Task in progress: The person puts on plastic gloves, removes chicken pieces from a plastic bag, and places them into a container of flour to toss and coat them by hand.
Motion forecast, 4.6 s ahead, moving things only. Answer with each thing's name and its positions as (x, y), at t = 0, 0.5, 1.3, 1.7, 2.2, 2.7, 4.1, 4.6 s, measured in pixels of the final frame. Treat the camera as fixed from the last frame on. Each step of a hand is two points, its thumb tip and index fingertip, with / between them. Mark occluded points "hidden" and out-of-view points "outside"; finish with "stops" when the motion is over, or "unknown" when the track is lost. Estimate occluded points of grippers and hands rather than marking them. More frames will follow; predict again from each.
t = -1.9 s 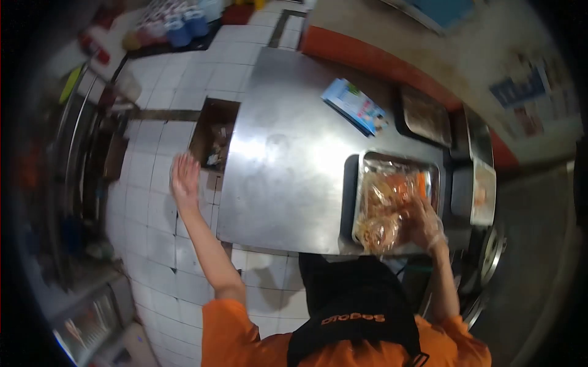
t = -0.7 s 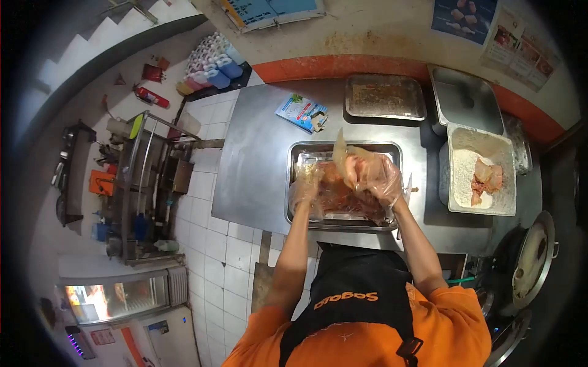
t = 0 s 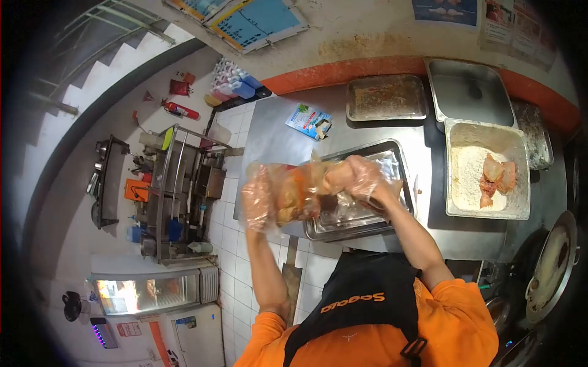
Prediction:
large clear plastic chicken bag: (289, 193) (315, 192) (357, 206) (356, 196) (359, 203) (361, 200) (338, 179) (340, 175)
pink-handled knife: (415, 195) (418, 198) (423, 206) (362, 211) (384, 194) (401, 180) (403, 195) (403, 195)
small plastic packet of chicken: (338, 176) (371, 191) (379, 187) stops
left hand: (263, 167)/(272, 188) (298, 170)/(300, 183) (359, 187)/(360, 181) (329, 170)/(328, 175) (322, 189)/(313, 197) (309, 186)/(309, 192) (307, 156)/(309, 162) (298, 150)/(309, 146)
right hand: (343, 182)/(349, 166) (388, 203)/(393, 190) (419, 227)/(424, 221) (372, 240)/(362, 220) (351, 204)/(348, 195) (402, 193)/(400, 185) (329, 219)/(325, 206) (326, 201)/(322, 192)

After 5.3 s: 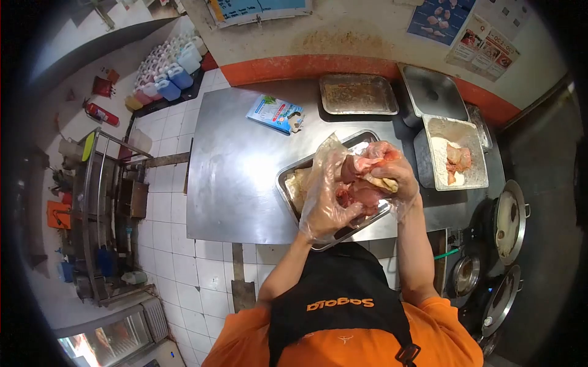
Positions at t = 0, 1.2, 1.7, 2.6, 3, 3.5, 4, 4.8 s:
large clear plastic chicken bag: (329, 179) (360, 169) (360, 169) (360, 169) (360, 169) (360, 169) (360, 169) (331, 188)
handful of raw chicken pieces: (369, 176) (459, 175) (443, 159) (421, 115) (423, 122) (427, 110) (458, 142) (437, 156)
left hand: (360, 200)/(335, 154) (476, 158)/(460, 141) (458, 139)/(447, 131) (422, 115)/(417, 112) (416, 121)/(411, 119) (435, 95)/(430, 97) (460, 140)/(461, 135) (325, 222)/(319, 207)
right hand: (373, 172)/(377, 160) (498, 147)/(487, 133) (479, 148)/(471, 147) (438, 122)/(428, 116) (435, 117)/(433, 118) (438, 104)/(437, 108) (463, 132)/(459, 130) (339, 214)/(331, 210)

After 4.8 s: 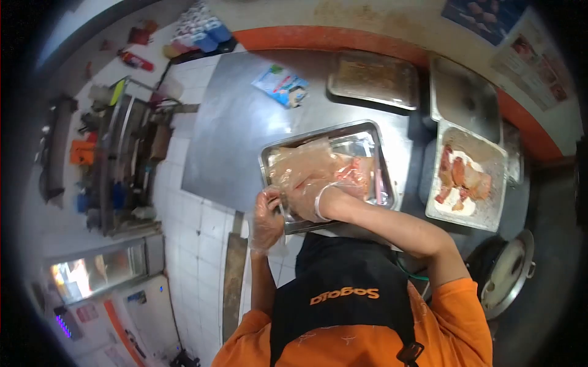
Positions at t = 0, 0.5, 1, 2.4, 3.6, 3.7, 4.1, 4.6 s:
large clear plastic chicken bag: (303, 176) (307, 175) (332, 163) stops
handful of raw chicken pieces: hidden hidden (338, 163) (440, 120) (439, 128) (439, 123) stops
left hand: (283, 210)/(279, 194) (310, 207)/(296, 184) (300, 198)/(292, 182) (447, 125)/(443, 119) (442, 117)/(438, 113) (454, 112)/(451, 115) (448, 104)/(444, 105) (463, 110)/(457, 114)
right hand: (300, 207)/(297, 200) (300, 201)/(304, 194) (333, 188)/(332, 164) (459, 127)/(458, 127) (455, 110)/(452, 114) (453, 114)/(451, 118) (453, 112)/(452, 114) (460, 117)/(458, 115)

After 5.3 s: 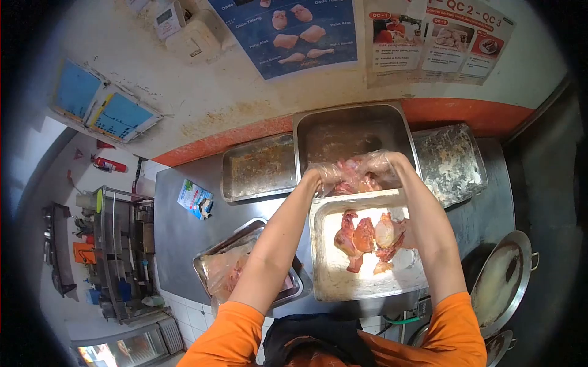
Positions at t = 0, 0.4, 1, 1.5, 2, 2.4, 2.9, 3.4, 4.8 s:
large clear plastic chicken bag: (224, 273) (224, 273) (224, 273) (224, 273) (224, 273) (224, 273) (223, 285) (212, 291) (247, 283)
handful of raw chicken pieces: (354, 176) (354, 167) (351, 146) (360, 163) (363, 229) stops
left hand: (357, 183)/(354, 184) (357, 171)/(357, 168) (360, 159)/(359, 143) (363, 186)/(366, 162) (339, 245)/(349, 225) (196, 296)/(188, 281) (208, 310)/(204, 298) (205, 292)/(205, 290) (243, 292)/(233, 279)
right hand: (357, 177)/(350, 171) (351, 164)/(352, 170) (353, 141)/(352, 131) (365, 157)/(364, 151) (400, 235)/(398, 219) (372, 235)/(373, 223) (227, 298)/(226, 292) (213, 293)/(201, 284) (241, 298)/(236, 288)

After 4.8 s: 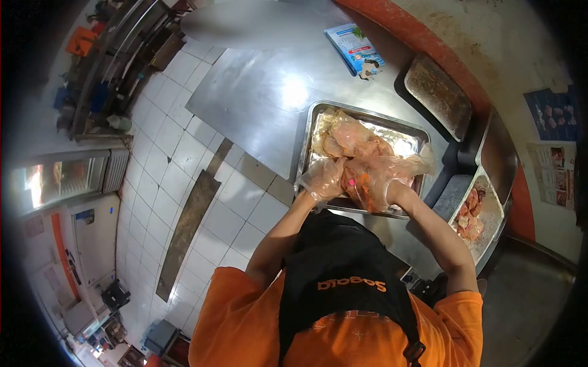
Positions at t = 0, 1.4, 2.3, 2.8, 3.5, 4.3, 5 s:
large clear plastic chicken bag: (377, 179) (354, 160) (362, 143) stops
handful of raw chicken pieces: (369, 182) (441, 165) (511, 247) (517, 265) (481, 222) (451, 216) (459, 217)
left hand: (344, 181)/(342, 160) (334, 148)/(333, 139) (509, 255)/(515, 216) (505, 268)/(518, 248) (472, 224)/(473, 207) (463, 206)/(450, 197) (469, 193)/(464, 199)
right hand: (355, 191)/(349, 174) (433, 167)/(448, 146) (505, 264)/(510, 231) (518, 277)/(523, 252) (486, 229)/(491, 220) (451, 221)/(449, 216) (471, 200)/(459, 200)

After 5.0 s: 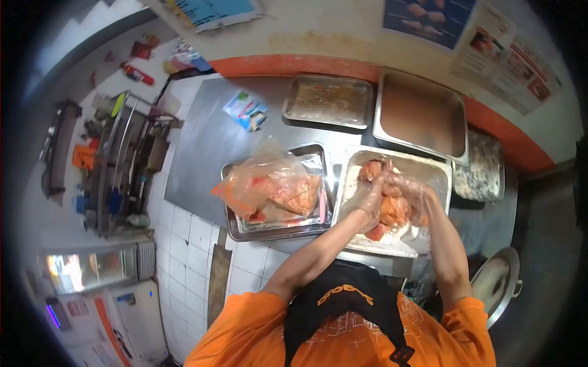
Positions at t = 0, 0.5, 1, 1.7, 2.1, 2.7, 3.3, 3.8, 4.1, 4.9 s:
handful of raw chicken pieces: (390, 202) (388, 212) (394, 216) (387, 215) (386, 215) (387, 213) (388, 208) (392, 206) (400, 208) (390, 204)
left hand: (384, 172)/(392, 180) (373, 186)/(377, 189) (375, 196)/(370, 192) (371, 162)/(374, 171) (380, 193)/(363, 189) (379, 198)/(375, 192) (389, 193)/(386, 198) (388, 176)/(390, 185) (380, 185)/(384, 190) (381, 194)/(381, 195)
right hand: (387, 178)/(385, 185) (387, 183)/(383, 189) (390, 199)/(397, 192) (371, 189)/(387, 176) (397, 221)/(405, 198) (402, 211)/(415, 199) (393, 201)/(398, 182) (398, 186)/(402, 190) (422, 190)/(414, 188) (383, 229)/(398, 224)

